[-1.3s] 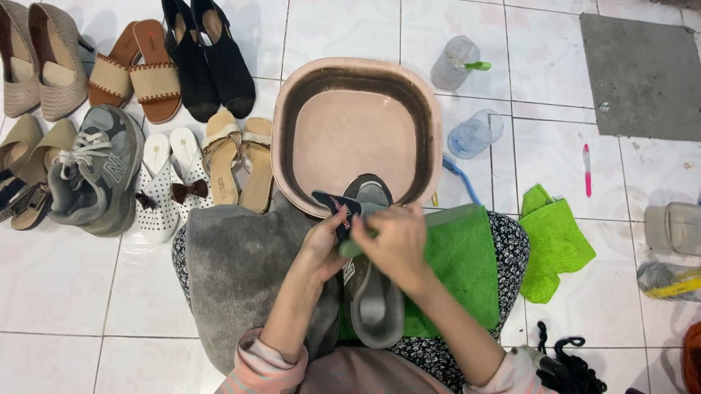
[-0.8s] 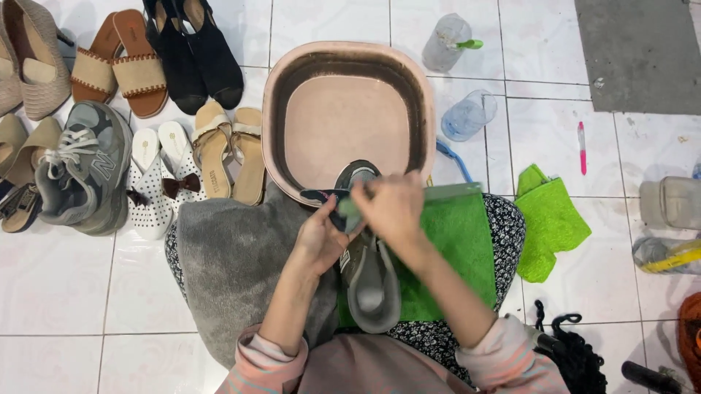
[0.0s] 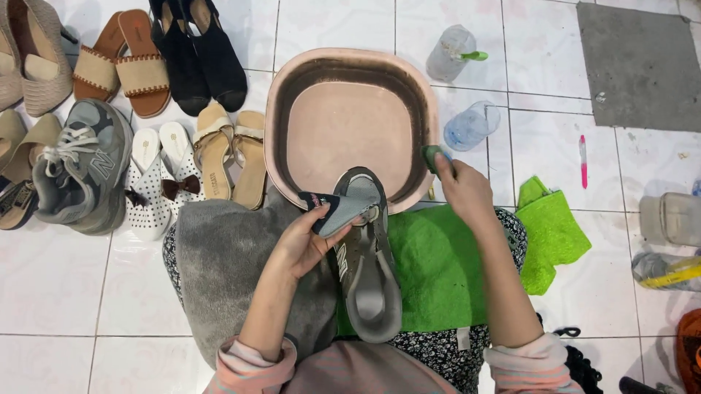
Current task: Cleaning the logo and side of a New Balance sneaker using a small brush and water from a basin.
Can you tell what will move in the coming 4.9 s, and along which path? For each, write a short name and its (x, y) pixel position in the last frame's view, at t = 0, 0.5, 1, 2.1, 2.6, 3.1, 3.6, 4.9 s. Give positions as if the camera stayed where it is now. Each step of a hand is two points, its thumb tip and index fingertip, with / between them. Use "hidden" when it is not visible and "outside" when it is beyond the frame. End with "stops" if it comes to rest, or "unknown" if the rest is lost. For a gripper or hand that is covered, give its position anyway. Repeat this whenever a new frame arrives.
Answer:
grey unlaced New Balance sneaker: (366, 255) (367, 260) (371, 259) (372, 262) (371, 260) (369, 258) (367, 259) (347, 288)
green scrub brush: (449, 181) (427, 178) (425, 167) (411, 241) (407, 228) (430, 184) (421, 172) (432, 170)
left hand: (331, 205)/(341, 209) (343, 240)/(333, 220) (341, 220)/(334, 225) (357, 272)/(361, 251) (355, 270)/(361, 256) (345, 259)/(345, 238) (346, 250)/(341, 235) (323, 288)/(324, 289)
right hand: (433, 158)/(439, 185) (401, 178)/(400, 172) (411, 167)/(420, 146) (359, 237)/(385, 257) (345, 232)/(375, 253) (407, 169)/(415, 182) (405, 173)/(405, 163) (417, 171)/(428, 151)

